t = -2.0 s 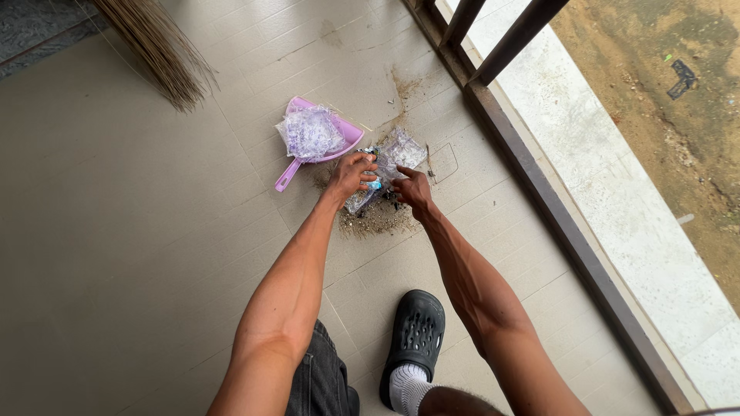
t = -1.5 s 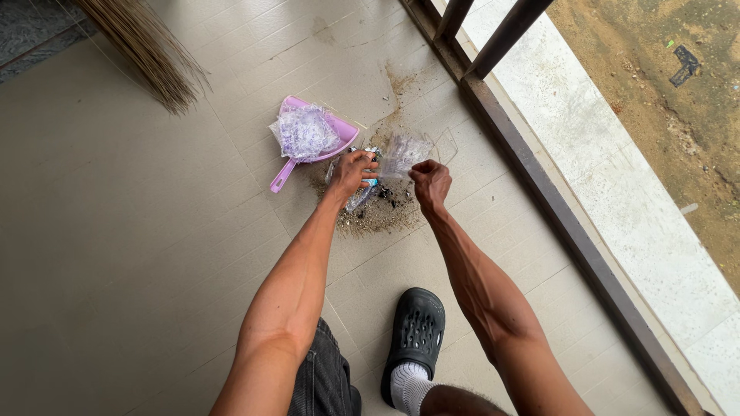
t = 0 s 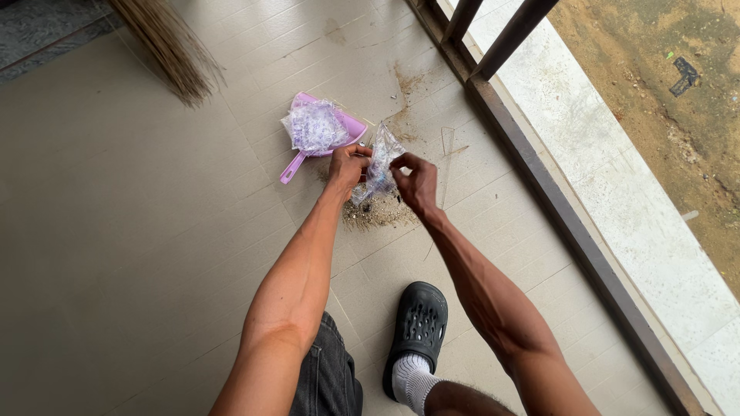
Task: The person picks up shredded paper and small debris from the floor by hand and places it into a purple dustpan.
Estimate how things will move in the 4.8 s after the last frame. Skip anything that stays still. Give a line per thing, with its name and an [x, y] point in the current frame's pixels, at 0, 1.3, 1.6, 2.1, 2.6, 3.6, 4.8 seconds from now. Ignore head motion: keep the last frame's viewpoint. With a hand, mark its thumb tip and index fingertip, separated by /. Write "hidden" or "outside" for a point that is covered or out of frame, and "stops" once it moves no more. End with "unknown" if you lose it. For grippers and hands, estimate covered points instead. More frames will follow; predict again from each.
clear plastic wrapper: [380, 162] [306, 129] [309, 141] [305, 135] [303, 127] [317, 121] [317, 121]
clear plastic wrapper: [361, 192] [361, 192] [361, 192] [361, 192] [361, 192] [366, 188] [395, 173]
left hand: [370, 160]/[374, 155] [291, 145]/[271, 122] [285, 150]/[278, 133] [279, 147]/[275, 130] [276, 142]/[273, 122] [340, 151]/[346, 154] [381, 161]/[384, 157]
right hand: [396, 169]/[391, 165] [331, 138]/[329, 127] [329, 145]/[326, 132] [333, 136]/[328, 122] [329, 131]/[327, 124] [376, 179]/[375, 173] [423, 172]/[421, 173]

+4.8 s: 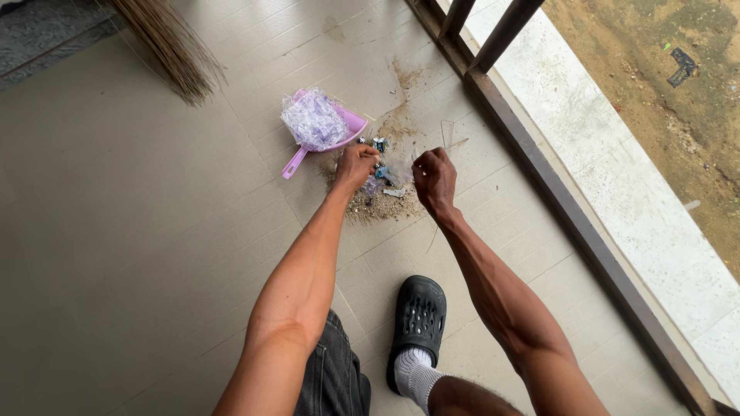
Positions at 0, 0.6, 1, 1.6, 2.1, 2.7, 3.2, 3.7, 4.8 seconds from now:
clear plastic wrapper: [393, 172] [393, 161] [393, 163] [387, 166] [375, 169] [373, 166] [354, 153] [310, 117] [312, 114]
left hand: [376, 157]/[379, 153] [373, 168]/[379, 152] [378, 170]/[382, 152] [376, 167]/[381, 146] [371, 171]/[378, 147] [365, 165]/[374, 140] [333, 156]/[338, 135] [292, 139]/[286, 120] [341, 165]/[345, 165]
right hand: [418, 167]/[416, 168] [418, 165]/[415, 163] [420, 170]/[419, 162] [423, 178]/[420, 157] [400, 183]/[405, 147] [398, 177]/[406, 160] [382, 157]/[377, 147] [336, 124]/[334, 104] [376, 181]/[372, 176]

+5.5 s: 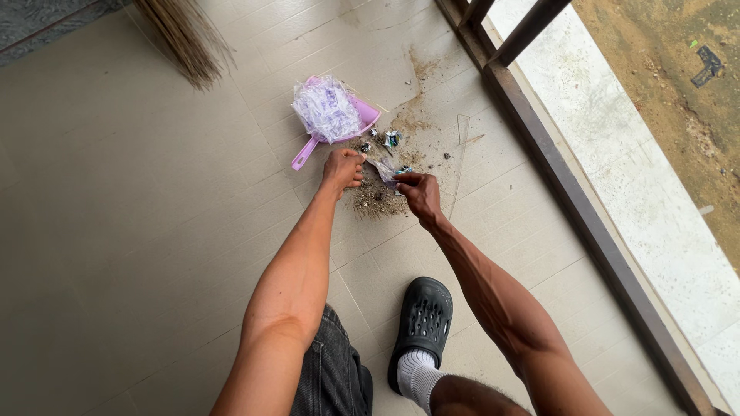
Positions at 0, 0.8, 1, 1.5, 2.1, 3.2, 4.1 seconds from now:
small clear plastic wrapper: [384, 171] [388, 176] [386, 178] [391, 167] [408, 151] [363, 145] [303, 107]
left hand: [364, 157]/[361, 160] [383, 164]/[383, 164] [382, 164]/[382, 164] [378, 158]/[379, 156] [380, 158]/[386, 138] [353, 142]/[337, 121] [286, 131]/[283, 114]
right hand: [400, 186]/[395, 175] [403, 188]/[396, 164] [397, 187]/[392, 163] [409, 171]/[424, 148] [417, 162]/[417, 162] [390, 153]/[385, 139] [328, 138]/[316, 120]

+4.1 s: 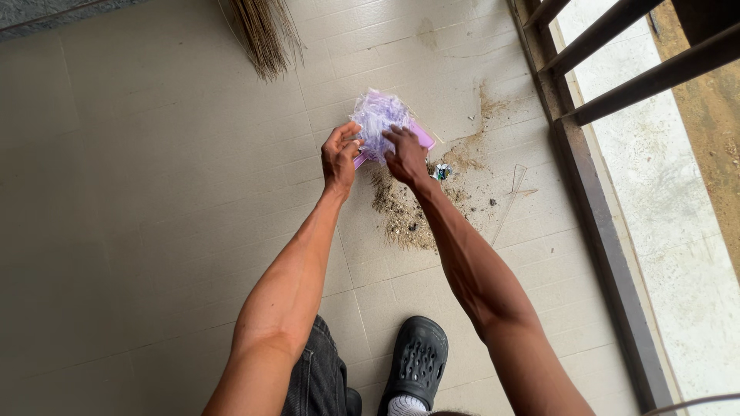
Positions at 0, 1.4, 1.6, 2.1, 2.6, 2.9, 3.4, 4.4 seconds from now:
small black and silver foil scrap: [432, 159] [432, 159] [431, 155] [414, 150] [396, 152] stops
left hand: [354, 144]/[354, 123] [420, 171]/[418, 167] [416, 170]/[417, 167] [379, 163]/[377, 157] [377, 168]/[381, 163] [396, 171]/[403, 164] [384, 160]/[391, 154] [415, 163]/[422, 158]
right hand: [392, 155]/[383, 133] [437, 182]/[426, 168] [443, 179]/[434, 173] [426, 167]/[412, 157] [422, 165]/[408, 154] [428, 173]/[421, 169] [410, 163]/[409, 148] [453, 167]/[447, 150]

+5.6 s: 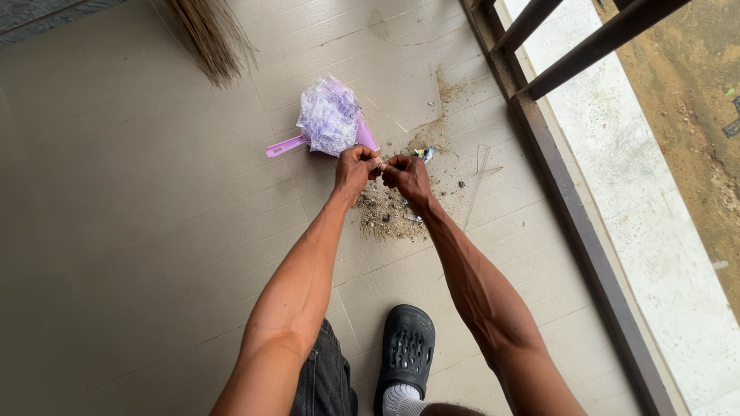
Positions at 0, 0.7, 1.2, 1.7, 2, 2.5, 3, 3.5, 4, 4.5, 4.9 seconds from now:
small crumpled foil scrap: [382, 165] [375, 172] [365, 155] [354, 155] hidden hidden hidden hidden hidden hidden hidden
crumpled blue and yellow foil wrapper: [423, 154] [423, 154] [423, 154] [423, 154] [423, 154] [423, 154] [423, 154] [423, 154] [427, 153] [407, 181] [402, 176]
left hand: [377, 159]/[379, 161] [363, 166]/[370, 163] [341, 170]/[349, 168] [326, 169]/[335, 166] [330, 168]/[338, 164] [342, 168]/[349, 170] [386, 166]/[386, 172] [407, 178]/[408, 177] [398, 175]/[402, 164] [408, 173]/[406, 170] [402, 178]/[401, 169]
right hand: [383, 166]/[384, 171] [380, 173]/[381, 170] [369, 153]/[371, 155] [358, 156]/[359, 148] [364, 160]/[355, 156] [374, 169]/[367, 157] [394, 215]/[400, 182] [446, 194]/[445, 199] [422, 182]/[426, 160] [414, 184]/[414, 179] [404, 181]/[405, 173]

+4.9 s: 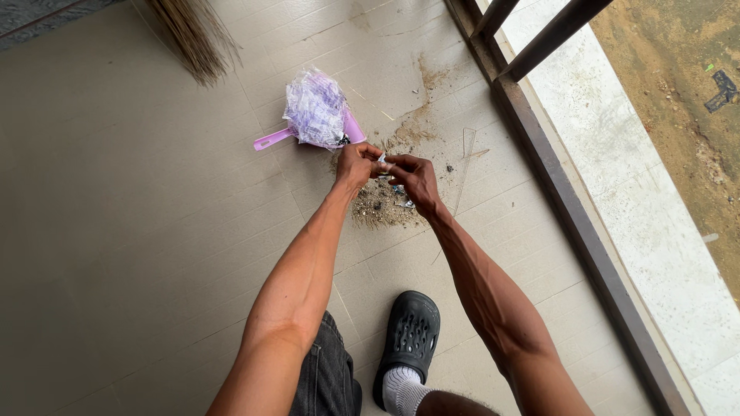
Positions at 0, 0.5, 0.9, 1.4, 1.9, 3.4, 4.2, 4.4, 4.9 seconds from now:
crumpled blue and yellow foil wrapper: [383, 162] [380, 163] [374, 171] [361, 166] [340, 138] [346, 135] stops
crumpled silver wrapper scrap: [406, 198] [406, 198] [406, 198] [406, 198] [406, 198] [406, 198] [409, 192] [407, 185] [407, 179]
left hand: [383, 164]/[382, 156] [379, 169]/[378, 159] [372, 165]/[373, 164] [345, 167]/[349, 163] [321, 154]/[327, 150] [384, 166]/[387, 162] [395, 174]/[399, 168] [403, 181]/[405, 174] [406, 172]/[401, 175]
right hand: [385, 165]/[385, 158] [384, 162]/[387, 164] [378, 165]/[378, 164] [370, 163]/[371, 160] [351, 140]/[347, 127] [425, 180]/[425, 182] [415, 197]/[415, 193] [411, 189]/[411, 185] [408, 180]/[407, 176]

